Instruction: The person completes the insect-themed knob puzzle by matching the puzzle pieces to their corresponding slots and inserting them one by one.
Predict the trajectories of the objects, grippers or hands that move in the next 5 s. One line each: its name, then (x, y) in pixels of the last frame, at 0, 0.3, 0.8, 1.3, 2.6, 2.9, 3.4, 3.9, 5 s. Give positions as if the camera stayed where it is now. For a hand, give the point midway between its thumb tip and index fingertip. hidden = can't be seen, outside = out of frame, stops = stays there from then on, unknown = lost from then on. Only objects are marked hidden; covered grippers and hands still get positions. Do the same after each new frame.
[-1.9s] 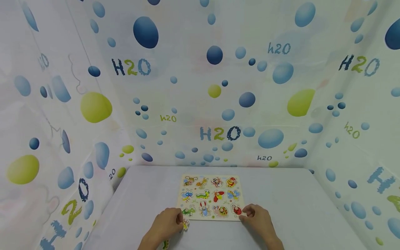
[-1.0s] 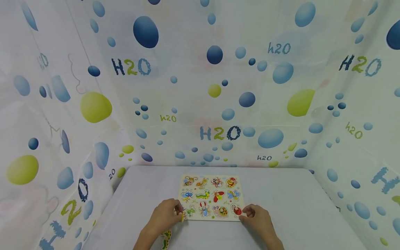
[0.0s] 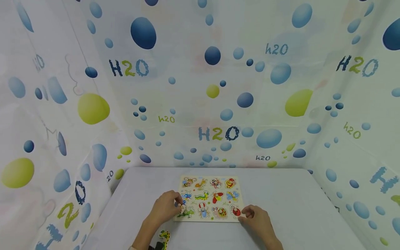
blue-winged insect puzzle piece: (183, 207) (184, 204) (184, 201) (186, 199) (188, 197) (189, 196) (189, 196) (189, 197) (186, 198)
left hand: (176, 207) (176, 205) (177, 202) (179, 199) (181, 197) (181, 198) (182, 197) (182, 198) (177, 201)

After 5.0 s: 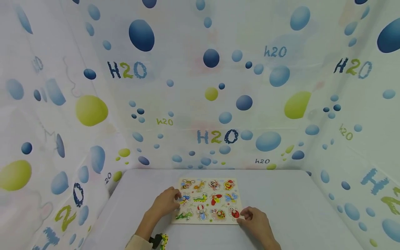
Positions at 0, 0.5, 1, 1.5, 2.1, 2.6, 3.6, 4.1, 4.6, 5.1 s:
green caterpillar puzzle piece: (164, 241) (164, 241) (164, 241) (164, 241) (164, 242) (165, 243) (171, 224) (173, 220) (178, 214) (182, 211)
left hand: (175, 202) (173, 207) (169, 217) (166, 226) (162, 239) (160, 243) (163, 226) (165, 221) (170, 215) (174, 212)

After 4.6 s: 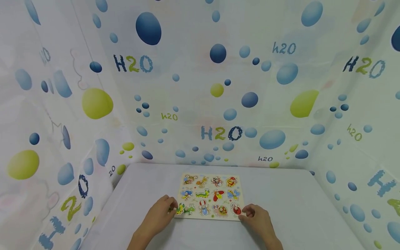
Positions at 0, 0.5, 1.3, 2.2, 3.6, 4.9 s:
green caterpillar puzzle piece: (180, 209) (184, 206) (189, 198) (196, 195) (204, 194) (206, 193)
left hand: (172, 210) (177, 207) (183, 202) (189, 198) (198, 194) (199, 193)

